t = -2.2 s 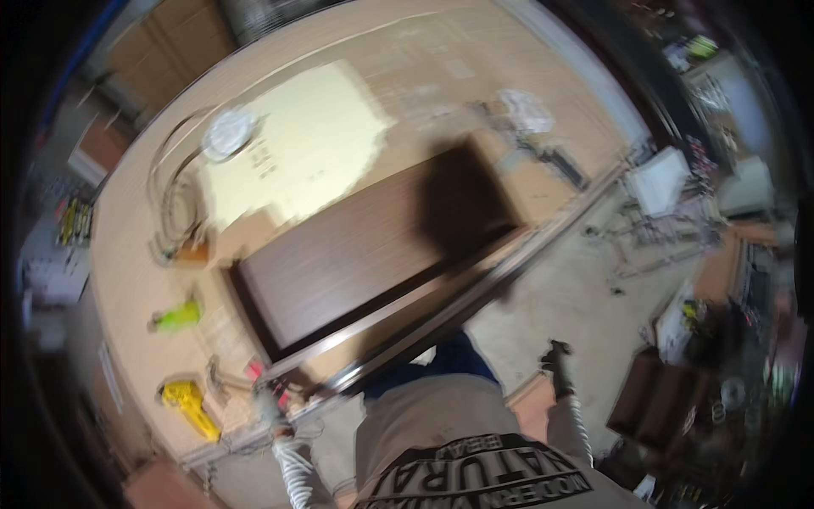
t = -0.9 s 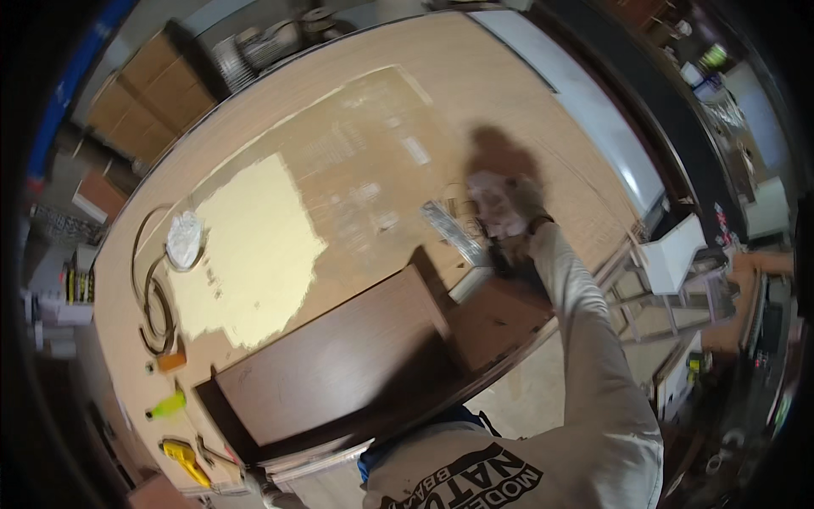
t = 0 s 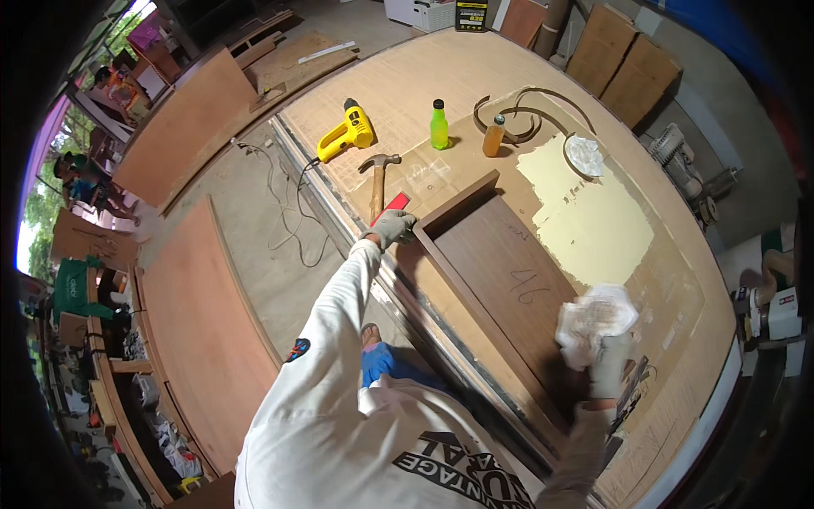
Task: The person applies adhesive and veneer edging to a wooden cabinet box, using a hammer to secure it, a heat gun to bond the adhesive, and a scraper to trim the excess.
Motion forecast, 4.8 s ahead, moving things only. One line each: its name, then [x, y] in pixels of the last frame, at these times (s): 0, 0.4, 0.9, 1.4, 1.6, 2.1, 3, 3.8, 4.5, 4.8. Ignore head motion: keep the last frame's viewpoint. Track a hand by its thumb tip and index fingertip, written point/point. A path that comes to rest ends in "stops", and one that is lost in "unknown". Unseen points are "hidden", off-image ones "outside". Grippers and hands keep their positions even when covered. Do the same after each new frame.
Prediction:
white stained cloth: [594, 322] [504, 260] [386, 268] [283, 278] [284, 260] [359, 231] [442, 249] stops
claw hammer with wooden handle: [378, 186] [378, 186] [378, 186] [380, 179] [383, 182] [421, 202] [435, 252] [433, 242] [426, 246] [433, 251]
left hand: [416, 217]/[417, 224] [421, 234]/[414, 236] [362, 236]/[368, 235] [267, 258]/[272, 255] [273, 244]/[276, 239] [341, 203]/[353, 202] [419, 238]/[419, 229] [417, 240]/[414, 232] stops
right hand: [603, 322]/[602, 306] [476, 238]/[477, 231] [350, 261]/[349, 253] [373, 200]/[381, 190] [384, 195]/[394, 186] [410, 204]/[410, 206] [433, 261]/[440, 244] [430, 252]/[442, 229] [423, 251]/[431, 237] [427, 256]/[439, 232]

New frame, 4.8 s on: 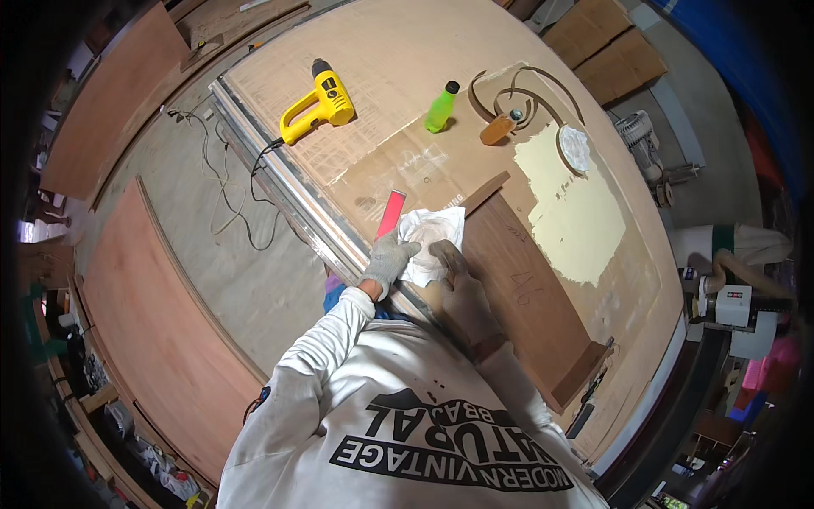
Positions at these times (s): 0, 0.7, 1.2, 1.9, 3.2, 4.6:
white stained cloth: [430, 242] [431, 243] [428, 239] [428, 237] [387, 172] [387, 172]
claw hammer with wooden handle: [454, 275] [467, 256] [453, 259] [454, 264] [496, 364] [498, 342]
left hand: [416, 249]/[407, 234] [420, 251]/[412, 233] [413, 248]/[411, 233] [420, 246]/[412, 229] [427, 246]/[419, 246] [409, 249]/[404, 244]
right hand: [445, 278]/[456, 250] [453, 259]/[461, 262] [444, 263]/[451, 262] [445, 266]/[452, 270] [472, 368]/[485, 343] [460, 355]/[457, 332]

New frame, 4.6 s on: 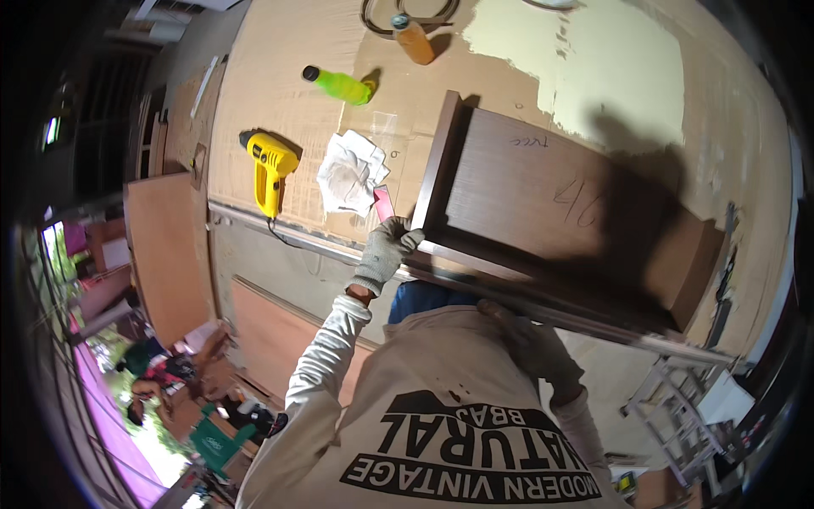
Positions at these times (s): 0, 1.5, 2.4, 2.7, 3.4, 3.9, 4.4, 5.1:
claw hammer with wooden handle: [521, 333] [440, 345] [403, 357] [406, 345] [405, 349] [389, 349] stops
left hand: [417, 235]/[412, 232] [417, 222]/[436, 208] [421, 216]/[439, 209] [429, 208]/[442, 208] [439, 233]/[453, 210] [438, 230]/[455, 211] [422, 214]/[456, 207] [439, 204]/[447, 196]
right hand: [507, 339]/[492, 315] [425, 351]/[433, 327] [388, 352]/[406, 343] [391, 342]/[404, 336] [390, 346]/[396, 346] [377, 346]/[383, 344] stops

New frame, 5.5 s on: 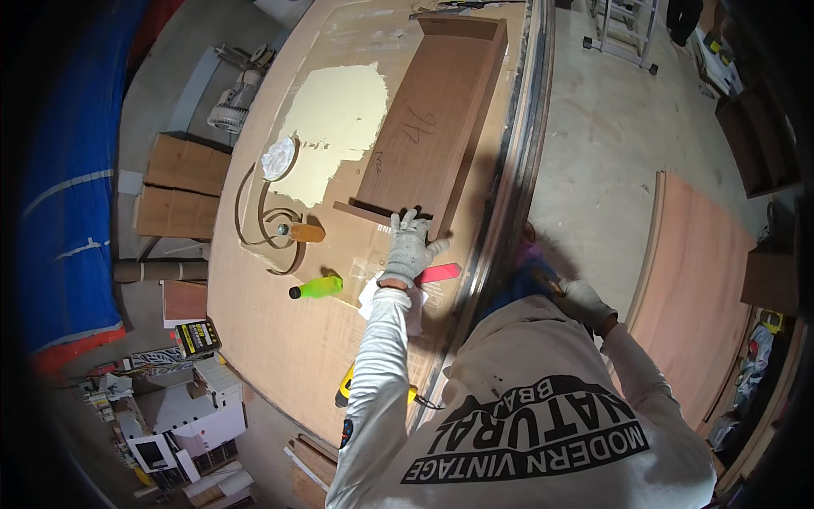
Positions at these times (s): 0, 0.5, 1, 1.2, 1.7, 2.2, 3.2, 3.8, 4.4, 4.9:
white stained cloth: [394, 305] [394, 305] [394, 305] [394, 305] [394, 305] [394, 305] [385, 252] [411, 229] stops
claw hammer with wooden handle: [555, 285] [552, 262] [521, 185] [509, 154] [483, 137] [494, 154] [529, 211] [421, 220] [423, 227] [428, 233]
left hand: [440, 238]/[430, 221] [453, 270]/[443, 258] [432, 258]/[438, 257] [436, 261]/[443, 260] [432, 251]/[443, 258] [442, 293]/[431, 292] [367, 257]/[356, 266] [416, 244]/[399, 252] [416, 243]/[401, 253] [426, 241]/[405, 254]
right hand: [551, 296]/[554, 290] [556, 278]/[552, 262] [546, 215]/[527, 207] [545, 186]/[518, 184] [525, 164]/[497, 172] [537, 174]/[506, 182] [552, 218]/[534, 209] [445, 217]/[425, 206] [429, 225]/[421, 213] [443, 228]/[426, 215]

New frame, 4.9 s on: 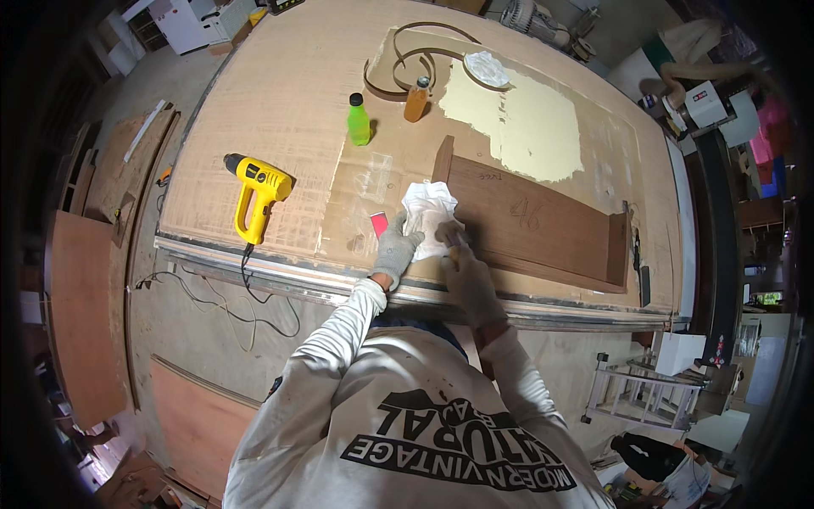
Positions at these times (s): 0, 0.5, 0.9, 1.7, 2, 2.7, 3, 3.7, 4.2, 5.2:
white stained cloth: [430, 218] [427, 216] [348, 195] [339, 199] stops
claw hammer with wooden handle: [459, 258] [458, 244] [482, 260] [491, 291] [535, 271] [547, 150] [551, 145] [563, 151] stops
yellow heat gun: [259, 191] [259, 191] [259, 191] [259, 191] [259, 191] [259, 191] [259, 191] [242, 198] [255, 199] [509, 393]
left hand: [421, 233]/[403, 211] [421, 232]/[403, 214] [351, 196]/[341, 187] [431, 205]/[416, 216] [395, 223]/[396, 227] [416, 254]/[403, 249] [409, 249]/[409, 254] [228, 225]/[211, 226] [251, 213]/[249, 219] [489, 392]/[486, 392]
right hand: [447, 257]/[457, 238] [446, 241]/[454, 226] [472, 250]/[474, 247] [478, 296]/[486, 270] [528, 277]/[531, 255] [551, 156]/[546, 139] [555, 152]/[550, 141] [454, 301]/[443, 299] [331, 296]/[330, 278] [516, 411]/[498, 395]

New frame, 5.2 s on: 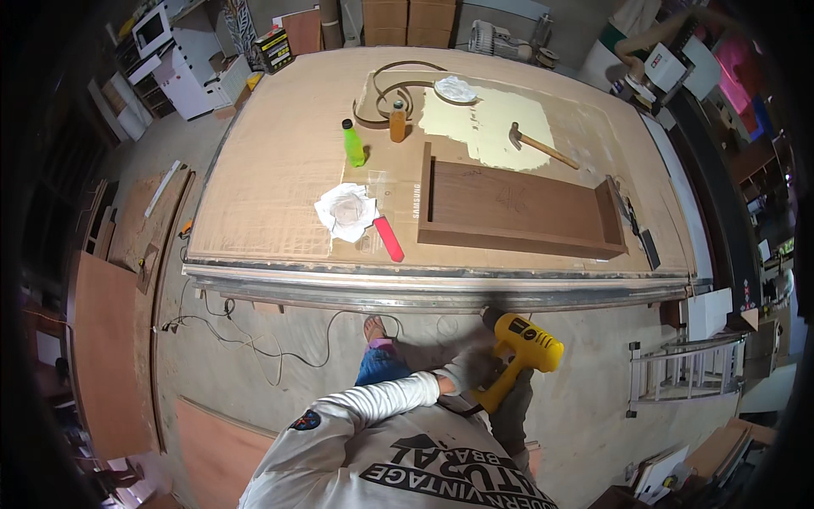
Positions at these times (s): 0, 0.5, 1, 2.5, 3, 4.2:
yellow heat gun: [521, 352] [549, 365] [533, 332] [431, 181] [441, 151] [428, 171]
left hand: [504, 363]/[503, 366] [467, 366]/[469, 359] [340, 248]/[324, 233] [300, 231]/[286, 228] stops
right hand: [533, 369]/[513, 359] [540, 376]/[542, 369] [524, 354]/[530, 347] [433, 203]/[445, 200] [443, 171]/[452, 170] [429, 188]/[440, 189]

